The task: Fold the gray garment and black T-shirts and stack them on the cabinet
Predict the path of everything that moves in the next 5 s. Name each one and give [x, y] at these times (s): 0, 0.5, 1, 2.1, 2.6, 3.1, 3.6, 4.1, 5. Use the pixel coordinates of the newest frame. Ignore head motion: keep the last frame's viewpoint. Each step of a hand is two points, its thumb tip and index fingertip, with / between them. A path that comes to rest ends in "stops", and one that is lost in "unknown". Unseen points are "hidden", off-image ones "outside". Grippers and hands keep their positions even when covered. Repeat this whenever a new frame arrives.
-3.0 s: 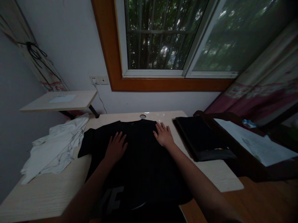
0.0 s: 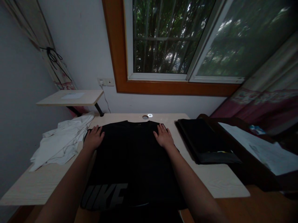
left hand: [103, 134]/[102, 128] [94, 135]/[94, 129] [93, 131]/[89, 121] [107, 152]/[108, 140] [104, 150]/[107, 140] [103, 151]/[107, 141] [103, 152]/[110, 143] [106, 153]/[112, 145] [116, 132]/[117, 126]
right hand: [154, 132]/[158, 126] [155, 132]/[159, 126] [155, 132]/[159, 126] [155, 132]/[158, 126] [141, 131]/[140, 131] [127, 133]/[127, 133] [131, 132]/[132, 129] [133, 135]/[133, 132] [133, 138]/[132, 134]

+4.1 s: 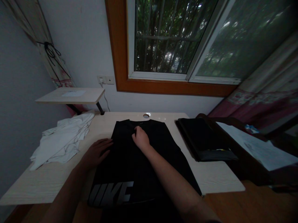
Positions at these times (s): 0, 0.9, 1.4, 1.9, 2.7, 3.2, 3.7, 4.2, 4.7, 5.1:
black Nike T-shirt: [139, 160] [138, 161] [139, 160] [139, 161] [138, 159] [138, 154] [138, 150] stops
left hand: [109, 151]/[114, 143] [118, 131]/[118, 125] [124, 135]/[125, 128] [124, 136]/[123, 129] [123, 135]/[121, 127] unknown
right hand: [135, 134]/[135, 131] [135, 136]/[134, 133] [135, 134]/[135, 132] [147, 132]/[143, 130] unknown

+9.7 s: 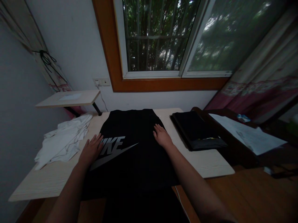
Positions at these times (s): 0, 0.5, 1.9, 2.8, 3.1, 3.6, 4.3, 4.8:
black Nike T-shirt: [134, 146] [134, 146] [134, 147] [135, 150] [135, 150] [136, 150] [135, 148] [134, 153]
left hand: [102, 144]/[103, 137] [102, 142]/[103, 135] [114, 141]/[114, 133] [114, 145]/[113, 136] [114, 145]/[113, 137] [114, 148]/[114, 139] [120, 139]/[122, 132] [124, 145]/[126, 136]
right hand: [153, 132]/[153, 127] [154, 133]/[154, 127] [155, 134]/[155, 129] [158, 139]/[156, 132] [158, 139]/[156, 132] [159, 143]/[158, 134] [144, 138]/[143, 129] [144, 144]/[142, 135]

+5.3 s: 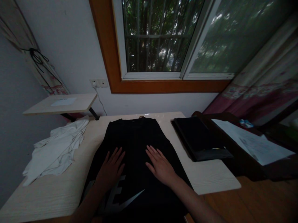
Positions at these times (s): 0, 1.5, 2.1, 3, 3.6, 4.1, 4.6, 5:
black Nike T-shirt: [135, 170] [139, 164] [135, 167] [119, 162] [116, 165] stops
left hand: [123, 165]/[127, 153] [131, 135]/[133, 134] [139, 123]/[137, 119] [119, 114]/[118, 110] [113, 122]/[112, 119] unknown
right hand: [147, 164]/[145, 151] [161, 134]/[160, 132] [143, 147]/[141, 141] [111, 140]/[113, 137] [106, 146]/[106, 142] [108, 150]/[102, 149] [127, 145]/[122, 142] [134, 147]/[129, 141]

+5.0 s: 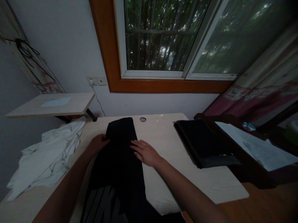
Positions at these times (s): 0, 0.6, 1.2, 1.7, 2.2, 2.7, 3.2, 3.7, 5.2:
black Nike T-shirt: [118, 173] [118, 173] [118, 172] [118, 173] [129, 171] [134, 166] [134, 168] [135, 169] [139, 161]
left hand: [110, 140]/[107, 140] [109, 133]/[106, 130] [107, 127]/[108, 123] [110, 140]/[114, 134] [116, 151]/[119, 141] [122, 136]/[124, 130] [124, 151]/[129, 143] [119, 158]/[124, 149] [116, 155]/[120, 150]
right hand: [135, 154]/[130, 147] [135, 156]/[130, 149] [135, 157]/[131, 149] [136, 155]/[131, 148] [145, 148]/[140, 145] [146, 136]/[142, 133] [147, 149]/[142, 142] [150, 152]/[143, 146] [156, 162]/[156, 160]

